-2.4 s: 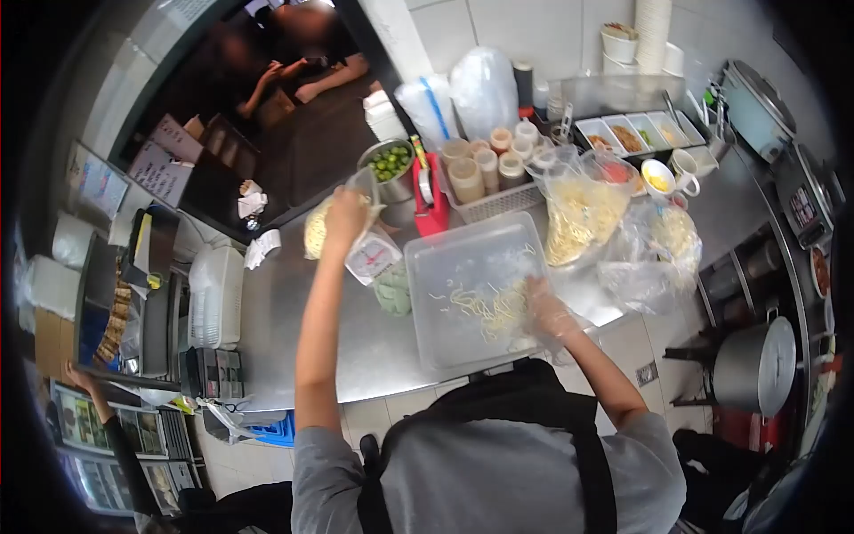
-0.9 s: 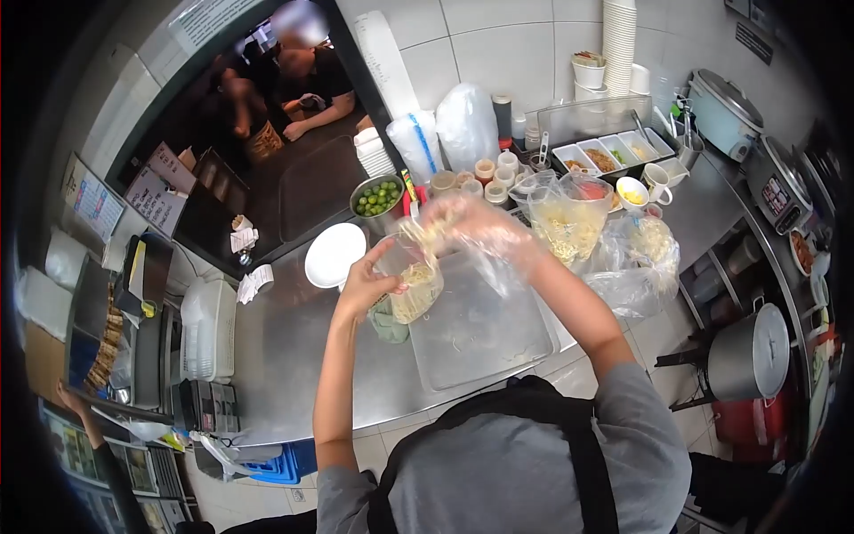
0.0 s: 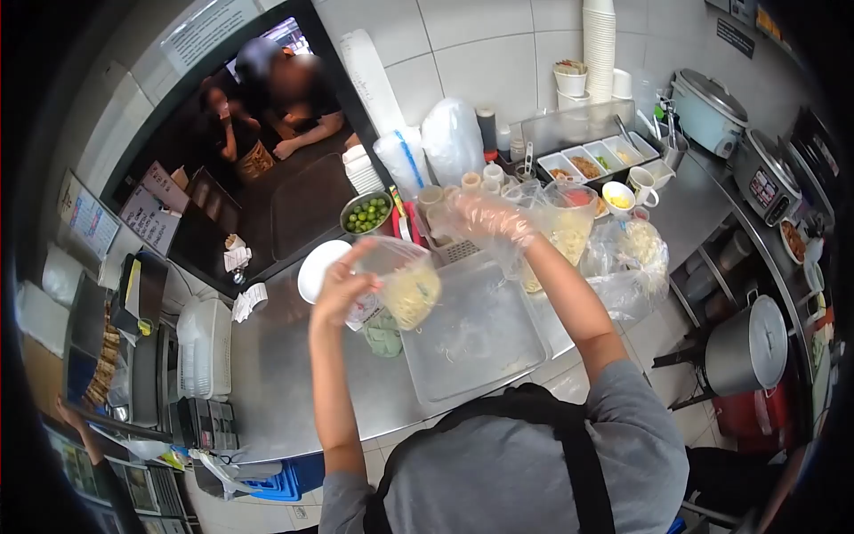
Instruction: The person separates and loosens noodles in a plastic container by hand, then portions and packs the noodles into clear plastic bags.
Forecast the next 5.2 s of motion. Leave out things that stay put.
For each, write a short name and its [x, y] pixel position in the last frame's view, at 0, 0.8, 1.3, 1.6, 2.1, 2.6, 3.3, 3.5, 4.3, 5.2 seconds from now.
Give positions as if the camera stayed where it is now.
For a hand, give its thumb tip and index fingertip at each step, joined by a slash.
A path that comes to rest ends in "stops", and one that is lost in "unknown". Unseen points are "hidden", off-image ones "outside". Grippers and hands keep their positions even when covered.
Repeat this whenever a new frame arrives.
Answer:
small clear bag of portioned noodles: [407, 287] [320, 269] [327, 272] stops
left hand: [374, 280]/[371, 243] [346, 278]/[344, 247] [389, 356]/[383, 341] [410, 366]/[407, 359] [402, 365]/[403, 356] [411, 374]/[412, 364] [410, 375]/[418, 376] [410, 375]/[417, 378] [411, 374]/[414, 375] [417, 373]/[417, 372]
right hand: [449, 229]/[450, 227] [435, 315]/[431, 314] [494, 340]/[478, 327] [487, 361]/[484, 336] [437, 325]/[425, 323] [460, 365]/[445, 362] [518, 356]/[524, 348] [494, 366]/[491, 359] [454, 395]/[449, 393] [445, 397]/[442, 391]

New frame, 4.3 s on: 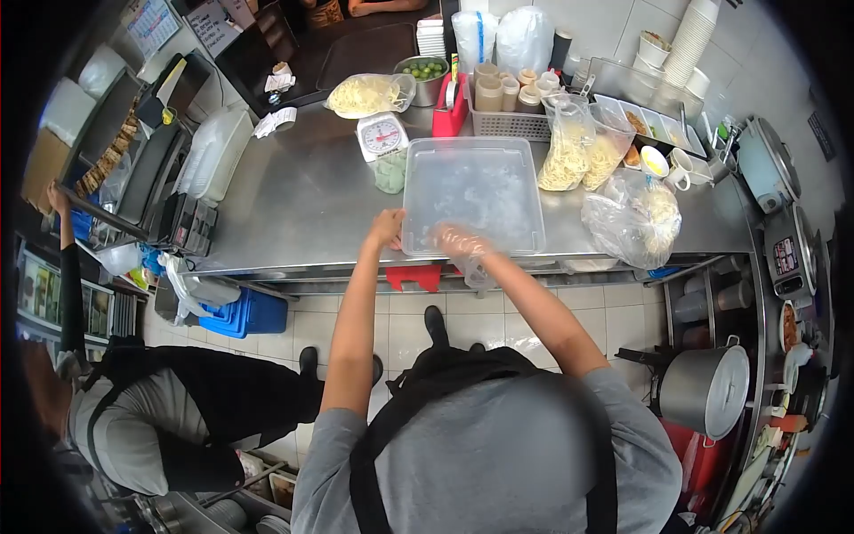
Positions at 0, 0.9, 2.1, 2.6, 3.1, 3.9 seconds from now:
small clear bag of portioned noodles: [366, 95] [366, 95] [378, 87] [390, 175] [404, 187] [404, 188]
clear rectangular plastic container: [472, 195] [475, 189] [463, 177] stops
left hand: [404, 210]/[405, 216] [410, 208]/[410, 211] [350, 42]/[358, 25] [381, 152]/[375, 124] [409, 197]/[373, 151] [408, 195]/[375, 151]
right hand: [436, 241]/[431, 240] [427, 239]/[426, 234] [363, 23]/[367, 22] [443, 195]/[438, 192] [446, 234]/[441, 230] [428, 251]/[434, 249]

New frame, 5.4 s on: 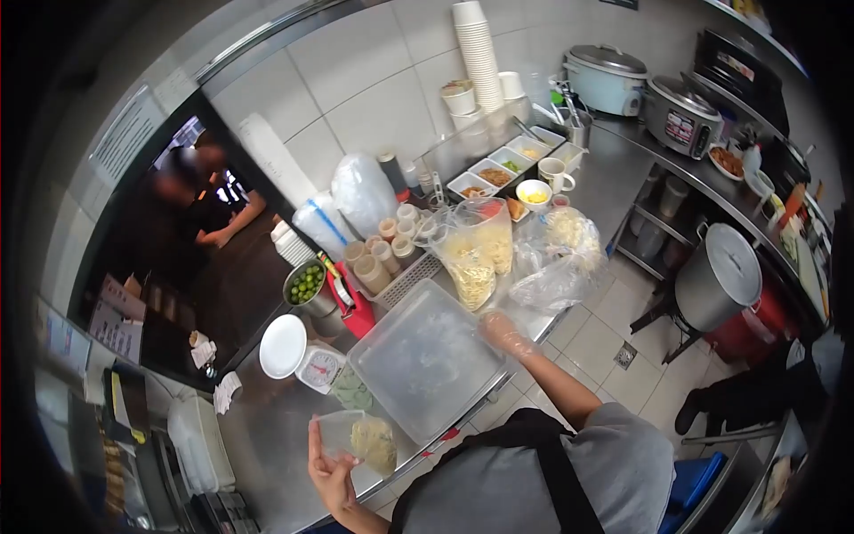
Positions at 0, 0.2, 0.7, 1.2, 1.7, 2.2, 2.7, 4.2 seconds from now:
small clear bag of portioned noodles: [367, 442] [370, 440] [447, 353] [449, 330] [452, 341] [484, 304] [461, 331] [478, 305]
left hand: [352, 455]/[314, 422] [357, 457]/[321, 416] [429, 365]/[415, 312] [438, 333]/[419, 281] [443, 332]/[429, 284] [449, 283]/[448, 261] [436, 354]/[429, 351] [313, 205]/[312, 209]
right hand: [475, 325]/[480, 324] [454, 341]/[458, 340] [531, 285]/[528, 273] [476, 333]/[476, 328] [462, 294]/[448, 282] [501, 246]/[496, 219] [413, 256]/[445, 227] [677, 312]/[690, 295]

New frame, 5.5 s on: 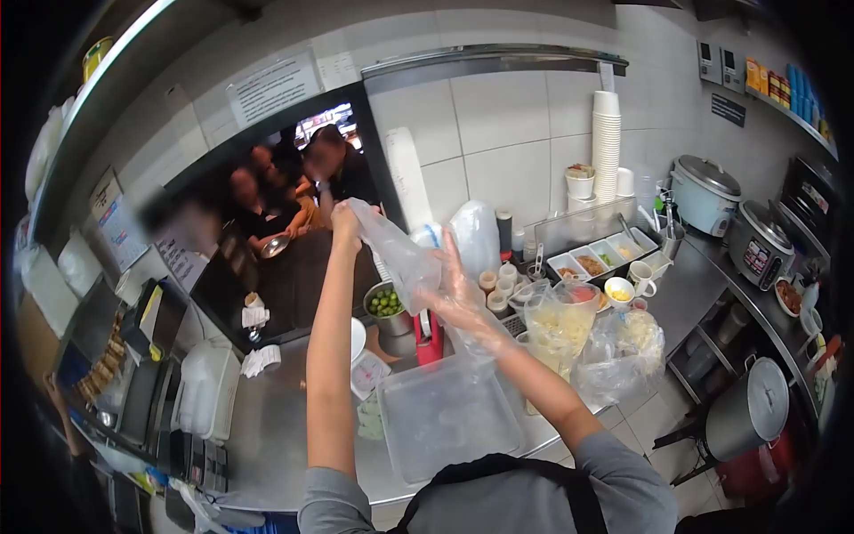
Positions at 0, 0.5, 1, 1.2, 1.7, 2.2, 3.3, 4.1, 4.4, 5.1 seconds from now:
block of yellow noodles: [638, 331] [638, 331] [638, 331] [638, 331] [636, 333] [626, 341] [633, 321] [595, 318] [474, 392] [444, 442]
clear plastic noodle wrapper: hidden hidden hidden hidden [641, 330] [630, 336] [635, 311] [600, 310] [482, 381] [442, 425]
large crumpled clear plastic bag: [619, 358] [619, 358] [619, 358] [624, 352] [634, 339] [614, 356] [618, 363] [618, 339] stops
small empty clear plastic bag: [398, 256] [385, 343] [357, 420] [457, 404] [620, 378] [602, 379] [596, 364] [455, 402] [363, 407] [416, 429]
left hand: [356, 199]/[363, 198] [370, 387]/[363, 370] [359, 389]/[355, 373] [458, 397]/[468, 368] [635, 376]/[639, 371] [621, 379]/[624, 374] [604, 360]/[598, 358] [436, 389]/[467, 362] [333, 408]/[355, 382] [438, 424]/[433, 406]
right hand: [420, 290]/[451, 231] [376, 377]/[365, 359] [596, 337]/[602, 323] [609, 370]/[611, 364] [641, 341]/[647, 316] [630, 348]/[643, 329] [649, 293]/[645, 294] [630, 281]/[630, 281] [494, 361]/[503, 355] [438, 424]/[443, 412]

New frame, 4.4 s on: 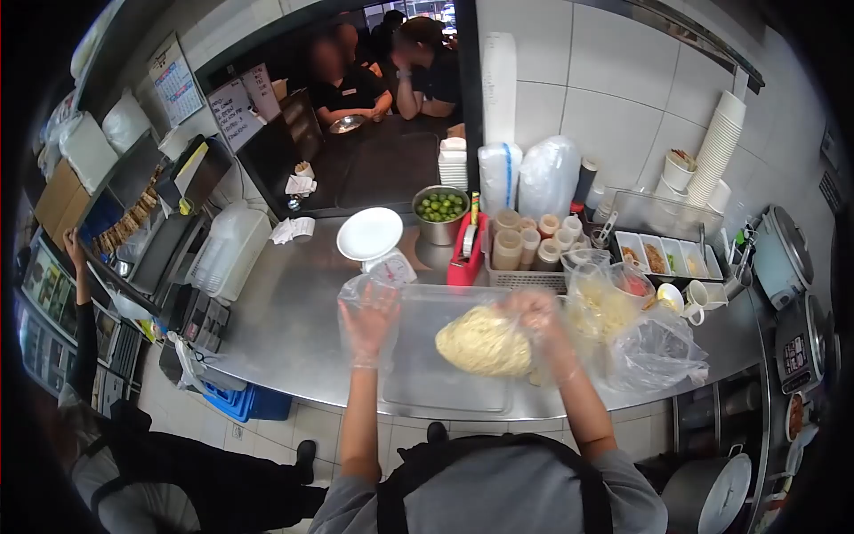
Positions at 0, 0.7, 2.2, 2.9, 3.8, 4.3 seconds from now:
block of yellow noodles: [484, 343] [428, 371] [444, 379] [447, 378] [417, 338] [424, 342]
clear plastic noodle wrapper: [496, 336] [439, 359] [444, 362] [443, 363] [424, 326] [426, 323]
small empty clear plastic bag: [370, 310] [418, 356] [400, 361] [423, 360] [385, 374] [394, 365]
left hand: [339, 301]/[371, 282] [437, 356]/[440, 335] [425, 357]/[425, 340] [452, 373]/[449, 358] [413, 367]/[416, 353] [415, 352]/[405, 325]
right hand: [518, 320]/[531, 318] [437, 356]/[446, 346] [450, 351]/[444, 328] [416, 329]/[420, 327] [429, 311]/[422, 316] [437, 304]/[441, 292]

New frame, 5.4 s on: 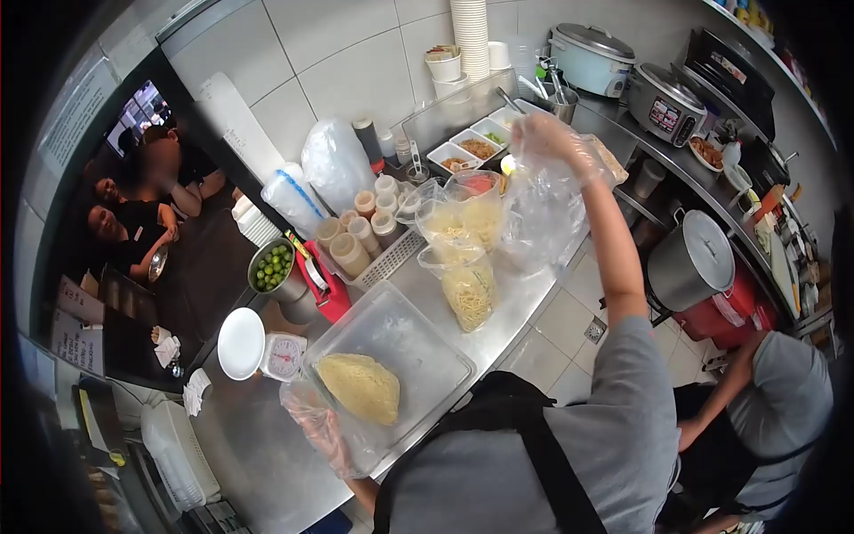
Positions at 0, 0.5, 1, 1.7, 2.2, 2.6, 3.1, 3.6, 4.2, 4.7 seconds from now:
clear plastic noodle wrapper: [536, 180] [541, 206] [539, 197] [559, 184] [562, 160] [486, 149] [334, 425] outside hidden hidden
large crumpled clear plastic bag: [540, 227] [543, 221] [540, 201] [567, 189] [565, 161] [488, 153] [343, 454] outside hidden hidden
small empty clear plastic bag: [314, 421] [334, 404] [319, 400] [420, 353] [420, 353] [420, 353] hidden hidden hidden hidden
left hand: [331, 412]/[297, 400] [345, 385]/[305, 370] [324, 384]/[289, 372] [379, 411]/[376, 384] outside [416, 526]/[422, 519] [554, 489]/[558, 483] [582, 488]/[584, 479] outside outside
right hand: [523, 144]/[518, 133] [527, 252]/[534, 216] [538, 199]/[541, 186] [578, 187]/[581, 185] [582, 156]/[580, 156] [511, 146]/[515, 134] [361, 410]/[334, 389] outside unknown

